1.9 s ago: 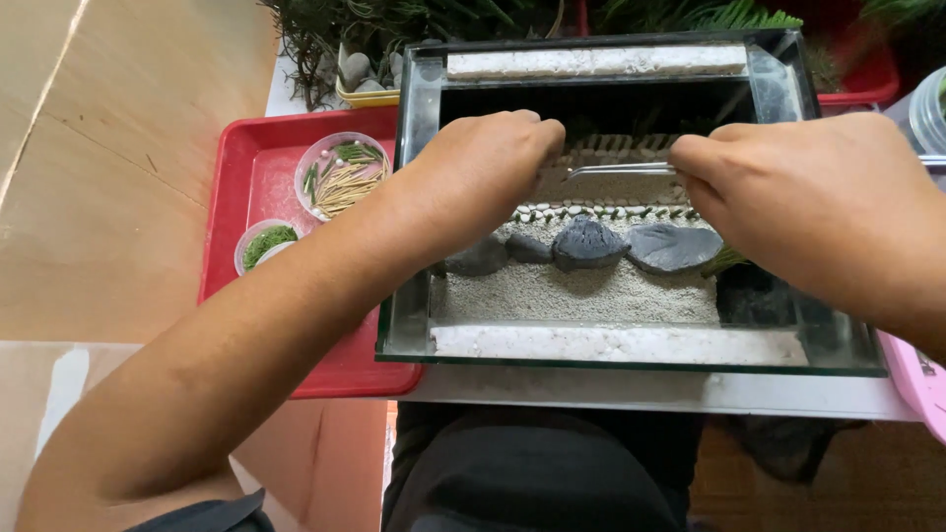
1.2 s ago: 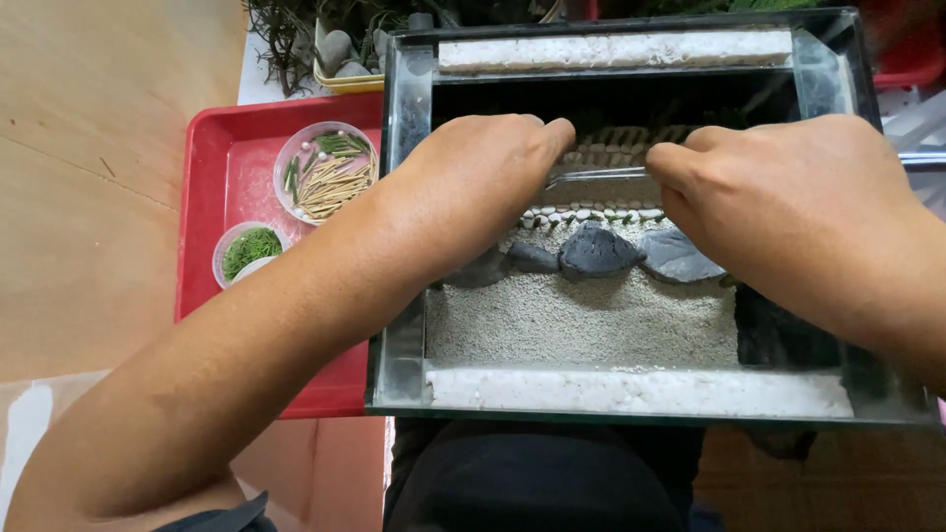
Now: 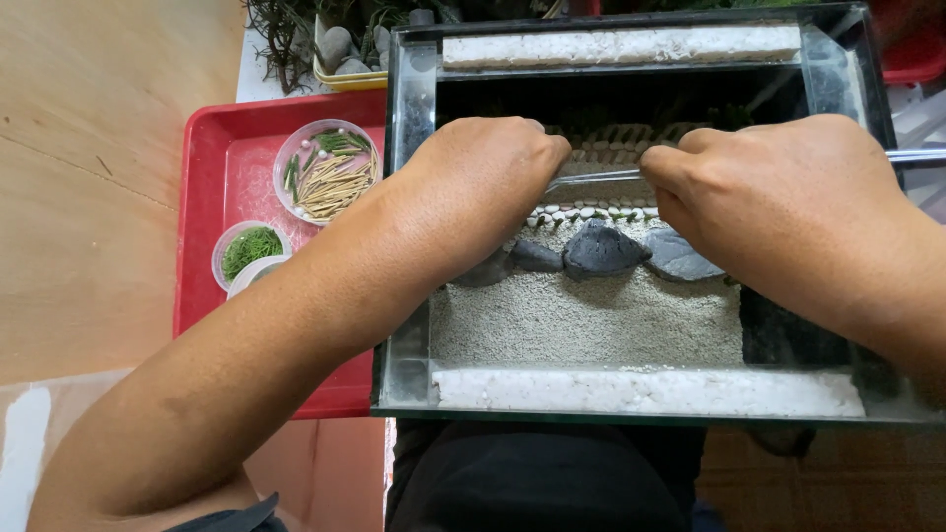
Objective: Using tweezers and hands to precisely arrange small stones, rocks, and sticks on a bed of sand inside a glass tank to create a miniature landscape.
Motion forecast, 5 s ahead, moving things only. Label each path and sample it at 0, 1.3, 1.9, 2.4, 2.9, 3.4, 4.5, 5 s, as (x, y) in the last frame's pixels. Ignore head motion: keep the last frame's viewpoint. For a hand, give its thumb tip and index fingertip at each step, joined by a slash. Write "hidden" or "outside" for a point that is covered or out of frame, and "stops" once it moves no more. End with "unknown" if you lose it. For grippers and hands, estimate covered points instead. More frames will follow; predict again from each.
left hand: (505, 189)/(533, 181) (501, 194)/(530, 187) (510, 188)/(530, 189) (504, 190)/(531, 189) (502, 191)/(528, 191) (498, 199)/(527, 201) (500, 201)/(525, 198) (493, 203)/(520, 204)
right hand: (689, 174)/(722, 206) (697, 177)/(716, 209) (698, 172)/(713, 207) (699, 176)/(712, 208) (688, 178)/(707, 209) (710, 179)/(707, 208) (693, 177)/(700, 210) (695, 186)/(693, 214)

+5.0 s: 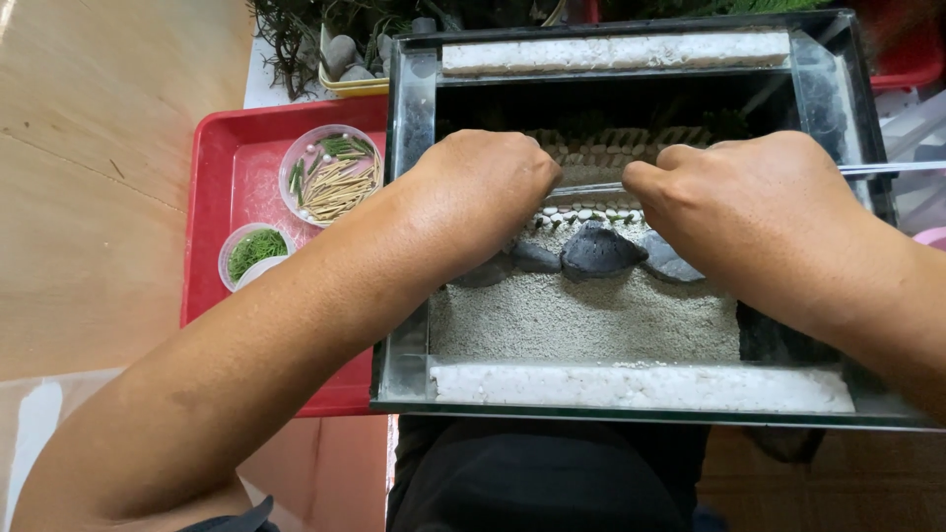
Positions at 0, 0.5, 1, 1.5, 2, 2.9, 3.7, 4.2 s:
left hand: (493, 205)/(520, 206) (495, 208)/(513, 211) (496, 205)/(514, 211) (496, 206)/(512, 215) (495, 205)/(509, 215) (493, 224)/(501, 222) (495, 213)/(504, 217) (494, 203)/(504, 218)

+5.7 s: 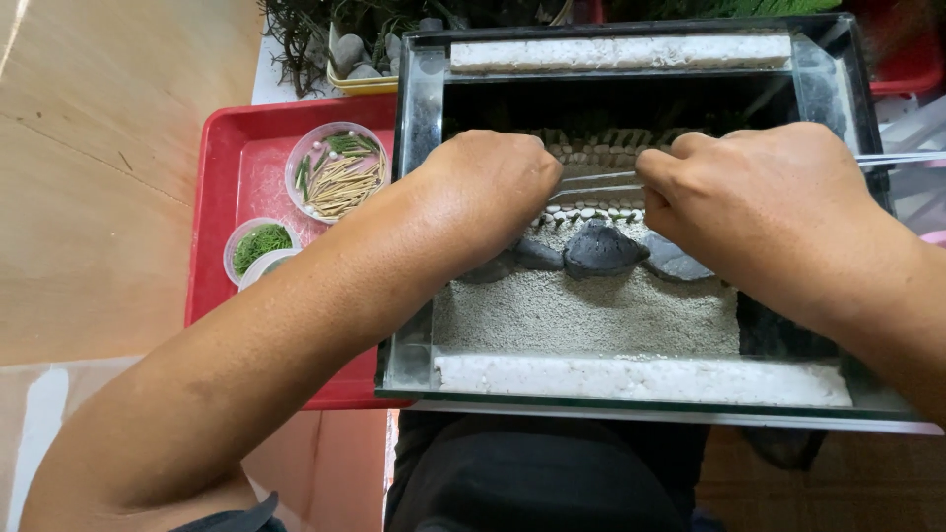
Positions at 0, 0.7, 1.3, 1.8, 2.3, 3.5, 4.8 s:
left hand: (495, 203)/(514, 210) (495, 204)/(510, 214) (497, 204)/(508, 214) (497, 200)/(510, 212) (497, 207)/(509, 212) (537, 160)/(534, 159) (512, 167)/(535, 164)
right hand: (665, 178)/(704, 209) (683, 186)/(702, 210) (677, 189)/(698, 212) (686, 179)/(698, 216) (689, 189)/(688, 210) (703, 189)/(695, 208) (713, 182)/(714, 208)

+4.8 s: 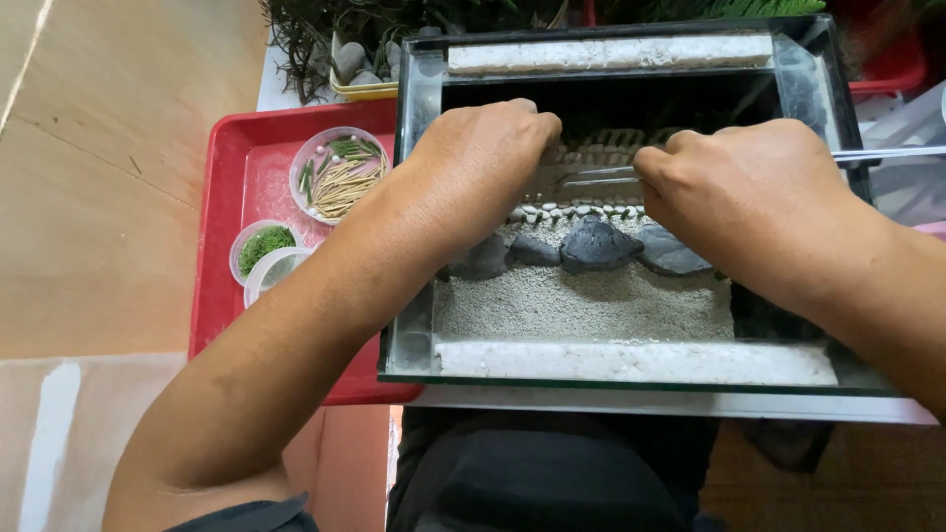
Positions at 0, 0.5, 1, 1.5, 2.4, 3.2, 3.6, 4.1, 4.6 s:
long metal tweezers: (624, 173) (628, 160) (637, 152) (638, 148) (640, 158) (641, 143) (647, 124) (698, 122) (719, 158)
thin wooden stick: hidden hidden hidden hidden hidden hidden (331, 108) (520, 132) (557, 132)
left hand: (507, 165)/(529, 162) (525, 151)/(541, 158) (557, 57)/(548, 71) (302, 131)/(295, 140) (347, 175)/(359, 178) (329, 155)/(334, 154) (344, 101)/(328, 95) (535, 130)/(524, 124) (554, 161)/(560, 129)
right hand: (700, 177)/(702, 202) (695, 175)/(699, 190) (672, 152)/(699, 175) (667, 155)/(683, 160) (661, 165)/(680, 168) (669, 142)/(683, 158) (666, 132)/(671, 127) (736, 151)/(714, 95) (732, 185)/(723, 134)

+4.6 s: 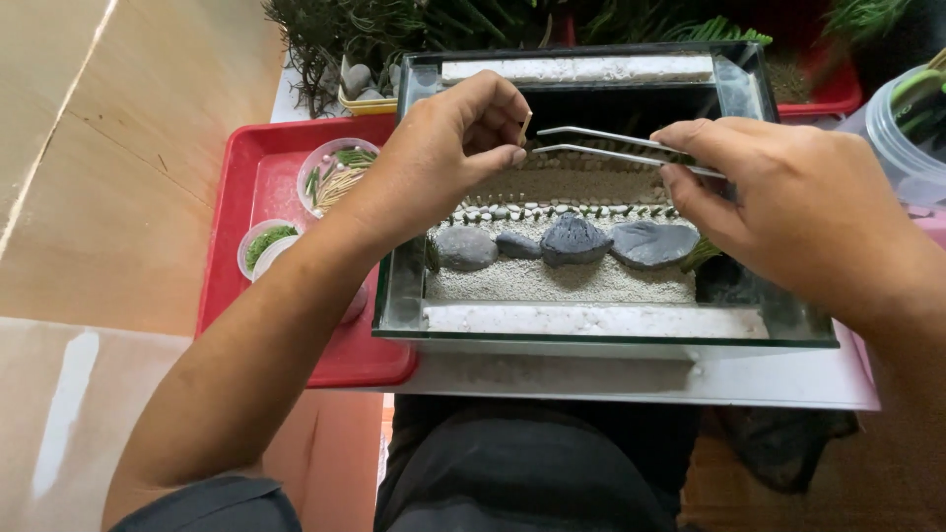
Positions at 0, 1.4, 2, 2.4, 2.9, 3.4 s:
long metal tweezers: (659, 154) (645, 153) (650, 129) (646, 120) (652, 129) (615, 170)
thin wooden stick: (523, 130) (545, 145) (528, 79) (526, 72) (537, 98) (540, 173)
left hand: (522, 156)/(525, 127) (526, 133)/(512, 158) (495, 81)/(505, 110) (494, 82)/(511, 118) (495, 96)/(511, 78) (459, 222)/(509, 164)
right hand: (669, 174)/(663, 135) (668, 163)/(668, 155) (656, 154)/(656, 117) (660, 144)/(655, 111) (669, 141)/(664, 132) (646, 169)/(674, 191)

